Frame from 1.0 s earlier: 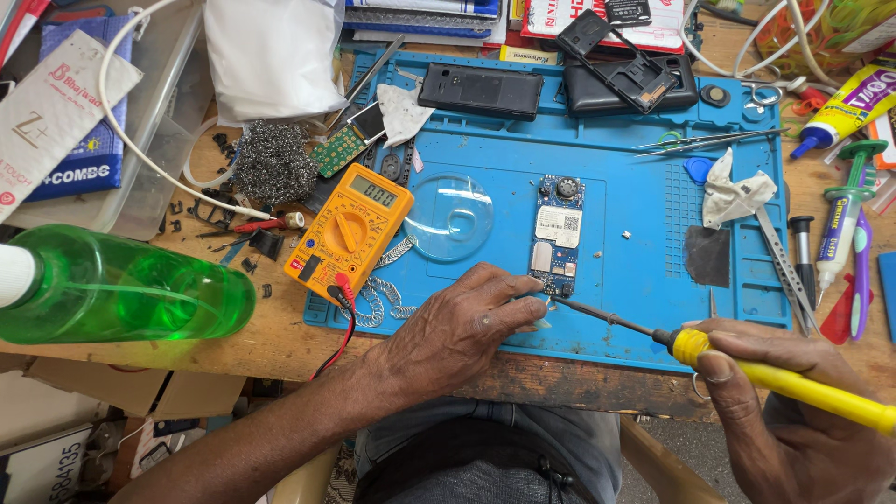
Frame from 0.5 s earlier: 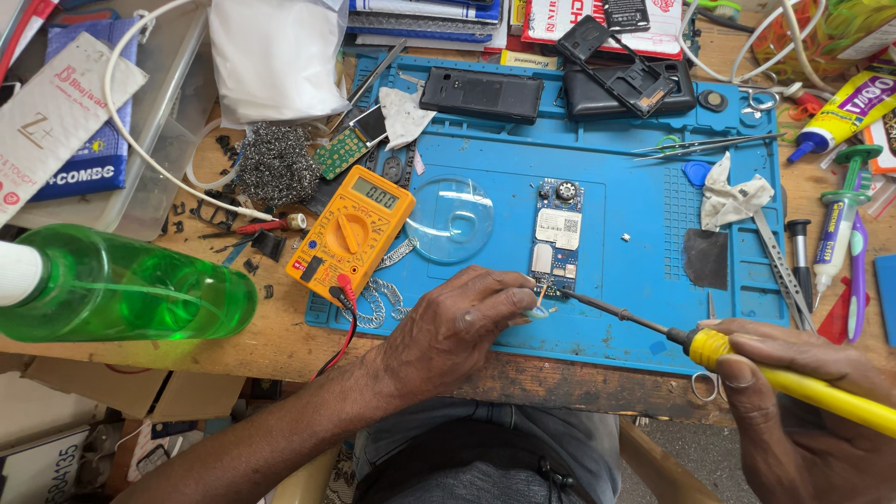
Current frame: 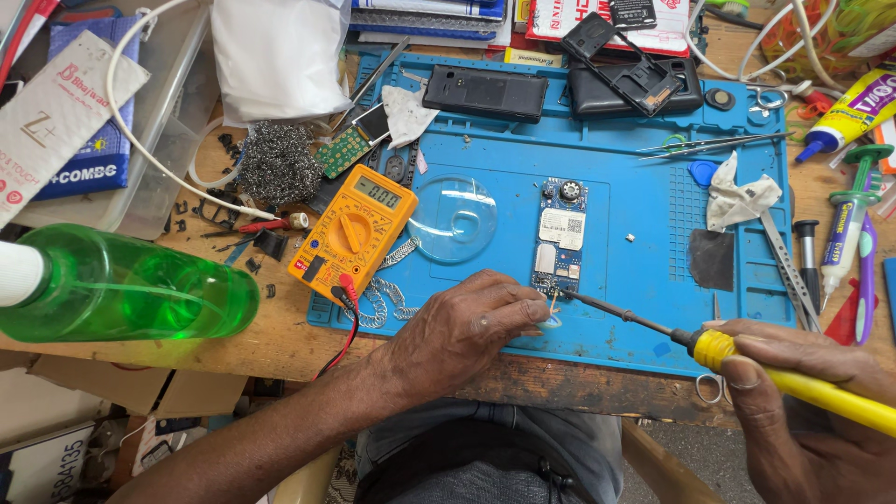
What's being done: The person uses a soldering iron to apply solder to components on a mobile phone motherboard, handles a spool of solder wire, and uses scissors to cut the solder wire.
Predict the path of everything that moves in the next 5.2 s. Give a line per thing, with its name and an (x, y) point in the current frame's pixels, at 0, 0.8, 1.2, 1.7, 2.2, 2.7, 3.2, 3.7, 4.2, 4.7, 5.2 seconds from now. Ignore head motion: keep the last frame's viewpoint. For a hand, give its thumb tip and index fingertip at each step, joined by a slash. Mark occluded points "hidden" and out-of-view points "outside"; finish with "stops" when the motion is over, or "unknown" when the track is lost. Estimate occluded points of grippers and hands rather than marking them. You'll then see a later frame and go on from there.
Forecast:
yellow-handled soldering iron: (731, 358) (717, 355) (727, 341) (731, 325) (748, 320) (746, 346) (725, 350) (719, 348) (718, 349) (714, 344) (734, 352)
left hand: (528, 333)/(542, 307) (526, 331)/(544, 307) (521, 331)/(544, 305) (509, 332)/(544, 305) (518, 327)/(541, 304) (513, 325)/(543, 303) stops
right hand: (741, 358)/(756, 339) (722, 354)/(733, 335) (726, 336)/(725, 327) (736, 322)/(739, 311) (762, 318)/(766, 307) (757, 345)/(764, 327) (729, 343)/(742, 330) (721, 349)/(732, 327) (718, 346)/(733, 324) (720, 340)/(728, 320) (744, 352)/(761, 327)

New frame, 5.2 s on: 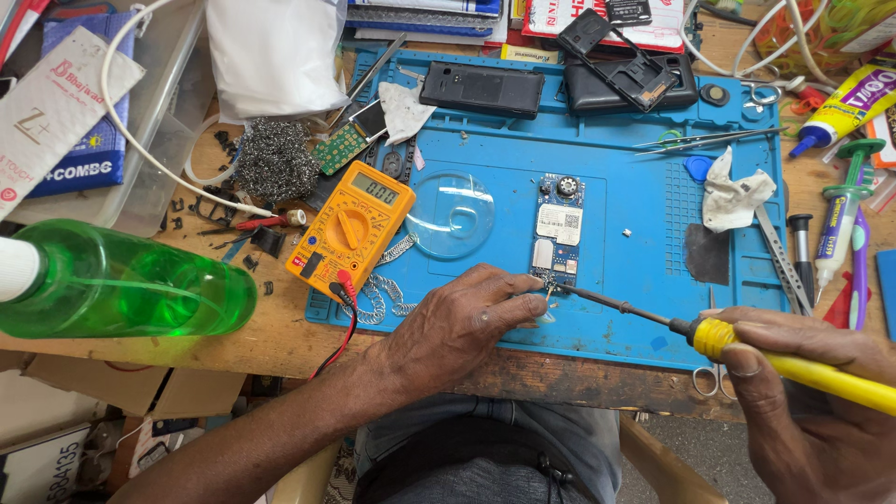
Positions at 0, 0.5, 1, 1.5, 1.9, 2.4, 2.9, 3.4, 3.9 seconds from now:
yellow-handled soldering iron: (731, 346) (713, 340) (718, 329) (742, 345) (720, 346) (710, 341) (710, 344) (738, 345) (766, 357)
small blue solder wire spool: (540, 316) (540, 316) (540, 315) (539, 316) (539, 316) (538, 316) (537, 318) (532, 321) (505, 273)
left hand: (509, 319)/(540, 299) (507, 320)/(540, 300) (503, 320)/(539, 298) (505, 319)/(539, 298) (505, 318)/(541, 298) (501, 321)/(540, 299) (500, 322)/(541, 303) (509, 328)/(537, 302) (493, 284)/(521, 244)
right hand: (741, 346)/(758, 321) (713, 333)/(724, 314) (722, 326)/(725, 310) (760, 348)/(770, 322) (724, 340)/(733, 324) (710, 340)/(722, 319) (708, 339)/(721, 317) (743, 345)/(752, 327) (793, 369)/(796, 355)

